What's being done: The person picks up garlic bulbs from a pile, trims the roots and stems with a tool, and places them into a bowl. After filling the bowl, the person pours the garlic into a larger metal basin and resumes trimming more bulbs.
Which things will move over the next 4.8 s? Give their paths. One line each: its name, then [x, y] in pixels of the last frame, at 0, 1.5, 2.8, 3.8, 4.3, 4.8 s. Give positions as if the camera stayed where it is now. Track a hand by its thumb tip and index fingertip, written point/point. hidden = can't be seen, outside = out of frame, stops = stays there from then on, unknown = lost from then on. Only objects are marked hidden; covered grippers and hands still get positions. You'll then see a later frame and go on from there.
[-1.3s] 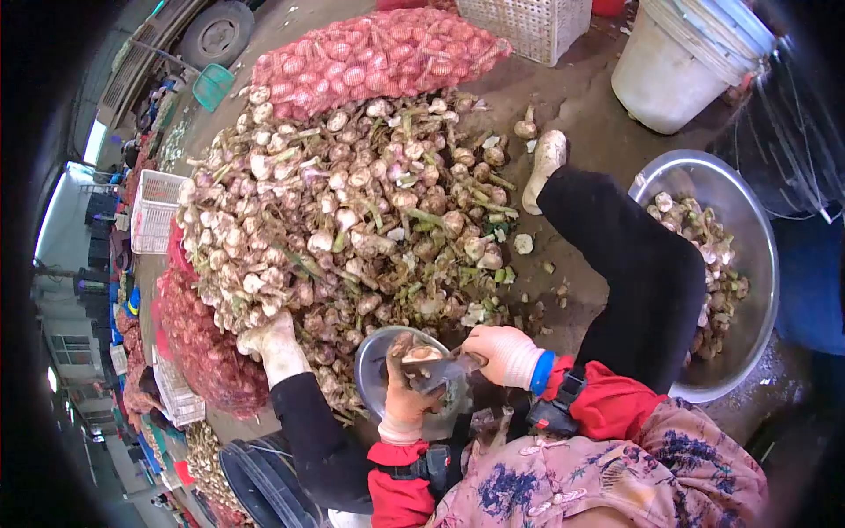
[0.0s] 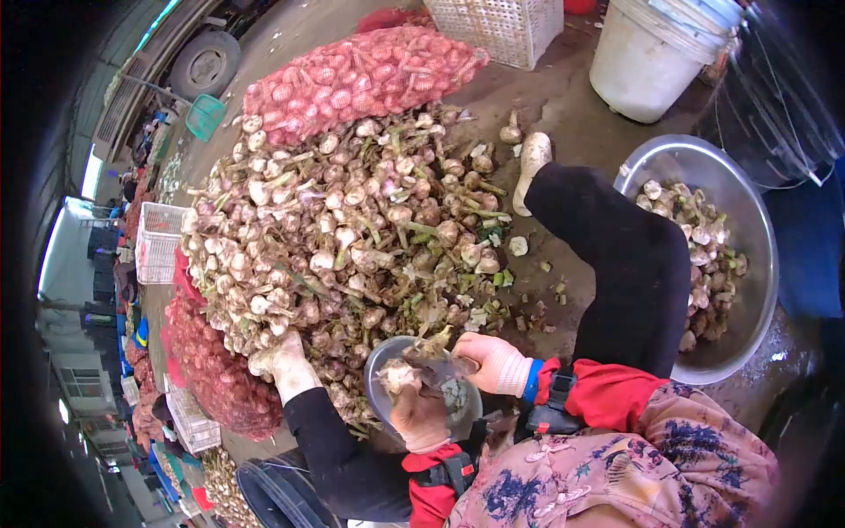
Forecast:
garlic trimming knife: [446, 367] [497, 267] [491, 313] [528, 254] [535, 259] [552, 247]
garlic bulb: hidden [448, 335] [426, 383] hidden hidden hidden
left hand: [403, 388]/[405, 359] [459, 351]/[438, 317] [445, 386]/[415, 361] [461, 267]/[465, 243] [424, 356]/[416, 339] [495, 267]/[483, 244]
right hand: [468, 370]/[456, 360] [471, 314]/[466, 297] [501, 325]/[494, 314] [490, 290]/[495, 282] [497, 279]/[500, 274] [506, 269]/[508, 264]

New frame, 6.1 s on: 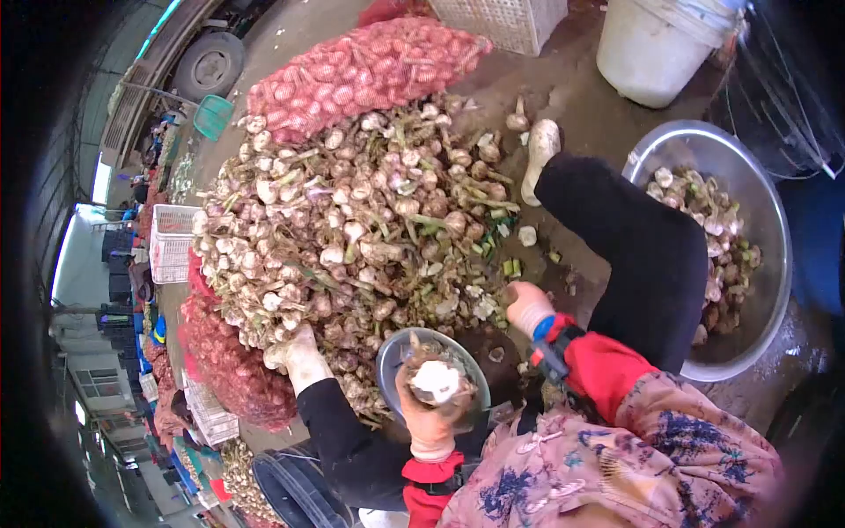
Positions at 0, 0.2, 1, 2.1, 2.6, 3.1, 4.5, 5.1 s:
garlic trimming knife: [506, 296] [476, 344] [480, 301] [443, 392] [462, 378] [448, 367] [459, 299] [447, 391]
garlic bulb: [434, 381] [398, 371] hidden hidden hidden hidden hidden hidden
garlic bulb: hidden hidden hidden [430, 375] [441, 376] [394, 371] hidden hidden
garlic bulb: hidden hidden hidden hidden hidden hidden [446, 340] [441, 370]
left hand: [467, 396]/[420, 361] [419, 371]/[399, 353] [436, 348]/[403, 336] [462, 393]/[419, 360] [473, 391]/[430, 363] [423, 375]/[407, 368] [461, 361]/[436, 333] [472, 386]/[435, 361]
right hand: [506, 304]/[506, 300] [483, 345]/[477, 338] [484, 326]/[486, 313] [480, 378]/[469, 372] [495, 359]/[489, 354] [468, 364]/[460, 356] [453, 340]/[450, 328] [487, 377]/[478, 370]

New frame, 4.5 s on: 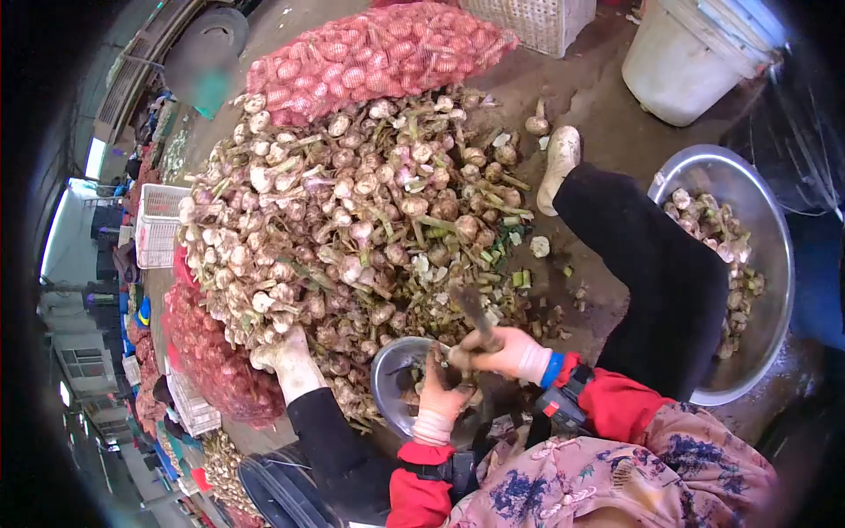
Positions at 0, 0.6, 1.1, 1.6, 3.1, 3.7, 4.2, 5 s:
garlic trimming knife: [475, 317] [456, 413] [499, 335] [487, 354] [444, 401] [518, 321] [447, 388] [475, 318]
garlic bulb: [457, 359] [452, 392] [430, 400] [415, 389] hidden hidden hidden hidden
garlic bulb: hidden hidden hidden hidden [435, 380] [458, 433] [387, 393] hidden
left hand: [470, 380]/[444, 348] [485, 410]/[446, 382] [456, 411]/[412, 379] [428, 399]/[418, 376] [457, 400]/[423, 361] [486, 435]/[425, 402] [399, 415]/[401, 380] [385, 286]/[352, 283]
right hand: [468, 362]/[463, 347] [500, 399]/[489, 391] [502, 348]/[497, 337] [494, 365]/[485, 353] [484, 391]/[474, 382] [517, 344]/[514, 339] [474, 386]/[466, 376] [477, 355]/[476, 346]

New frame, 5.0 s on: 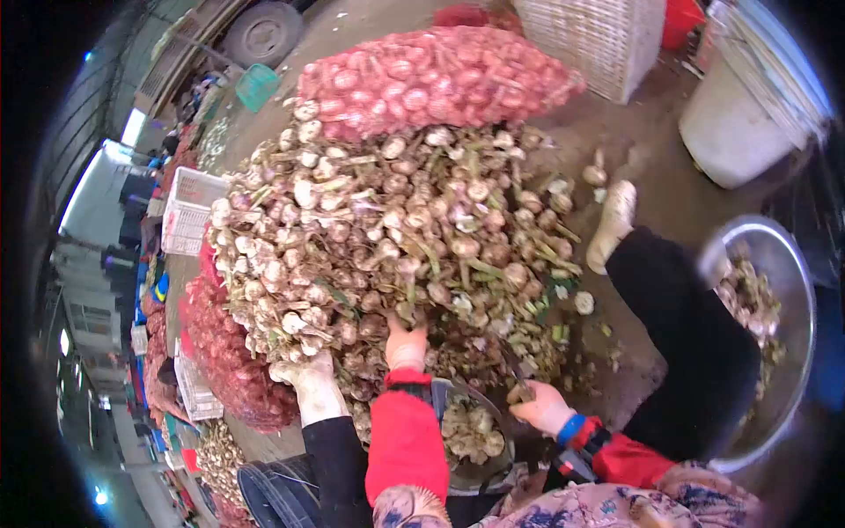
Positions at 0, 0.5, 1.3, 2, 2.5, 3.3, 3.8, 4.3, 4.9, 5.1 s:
garlic trimming knife: [515, 372] [512, 369] [478, 472] [492, 445] [571, 338] [547, 380] [485, 457] [491, 444] [525, 387] [518, 362]
garlic bulb: hidden [453, 323] [477, 454] [429, 449] [462, 434] hidden hidden hidden hidden hidden
garlic bulb: hidden hidden hidden hidden hidden [499, 372] [480, 451] [433, 454] hidden hidden
left hand: [425, 325]/[390, 316] [467, 340]/[449, 317] [508, 472]/[469, 436] [440, 461]/[435, 433] [466, 439]/[449, 417] [515, 384]/[489, 348] [469, 455]/[473, 437] [448, 456]/[445, 443] [455, 411]/[435, 393] [436, 335]/[416, 320]
right hand: [511, 410]/[511, 400] [504, 408]/[505, 397] [522, 460]/[511, 451] [516, 443]/[509, 433] [544, 379]/[550, 368] [537, 388]/[541, 372] [518, 450]/[513, 438] [518, 446]/[510, 435] [527, 403]/[528, 388] [514, 401]/[512, 391]

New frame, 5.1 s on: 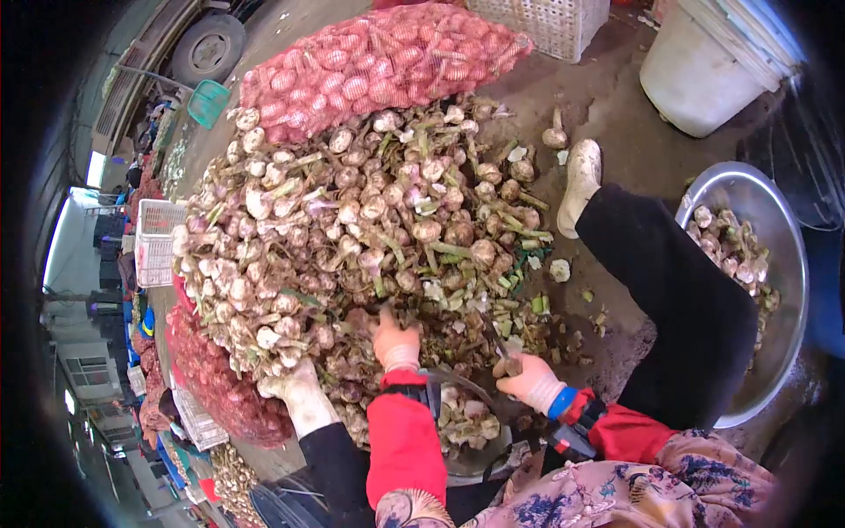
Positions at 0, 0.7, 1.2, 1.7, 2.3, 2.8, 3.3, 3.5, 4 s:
garlic trimming knife: [498, 343] [489, 410] [471, 457] [490, 449] [521, 349] [470, 431] [518, 340] [516, 332] [519, 330]
garlic bulb: hidden [467, 412] [462, 438] [473, 450] [446, 476] [431, 458] hidden hidden hidden
left hand: [411, 326]/[388, 313] [487, 436]/[445, 392] [495, 461]/[449, 425] [506, 465]/[462, 428] [483, 498]/[410, 454] [431, 479]/[435, 434] [445, 400]/[408, 381] [459, 319]/[429, 295] [501, 399]/[485, 363]
right hand: [499, 384]/[496, 374] [483, 437]/[469, 414] [517, 444]/[503, 434] [512, 437]/[502, 426] [523, 364]/[517, 348] [500, 426]/[489, 415] [509, 374]/[510, 361] [503, 373]/[504, 361] [501, 380]/[497, 367]

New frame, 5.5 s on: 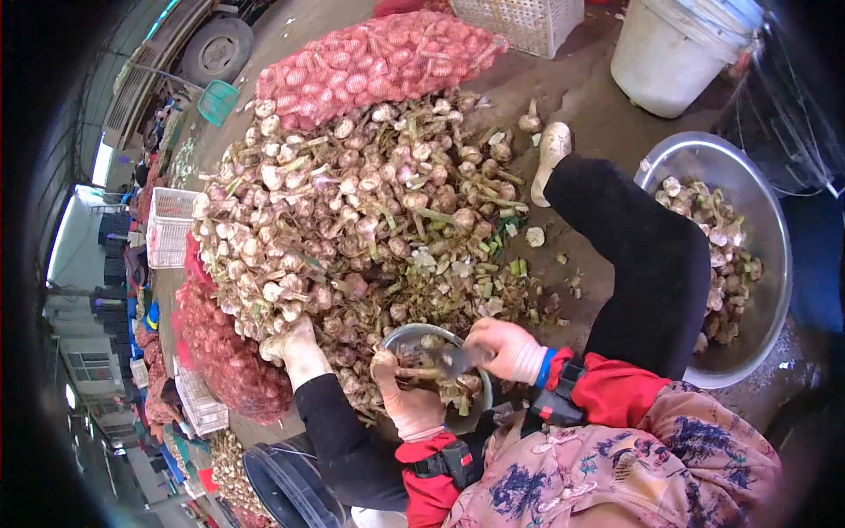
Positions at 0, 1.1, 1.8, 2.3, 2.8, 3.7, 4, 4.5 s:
garlic trimming knife: [458, 359] [501, 271] [511, 268] [515, 248] [456, 364] [472, 333] [440, 350] [495, 302]
garlic bulb: hidden hidden [448, 257] [424, 262] [449, 337] [389, 365] [395, 355] hidden
left hand: [381, 367]/[399, 348] [447, 250]/[430, 238] [459, 259]/[444, 259] [442, 280]/[424, 253] [456, 346]/[439, 319] [410, 368]/[394, 351] [394, 364]/[397, 341] [442, 333]/[410, 311]
right hand: [479, 358]/[468, 344] [480, 309]/[483, 299] [483, 295]/[487, 288] [487, 284]/[489, 274] [499, 352]/[492, 345] [490, 338]/[486, 331] [473, 351]/[465, 340] [490, 313]/[493, 305]

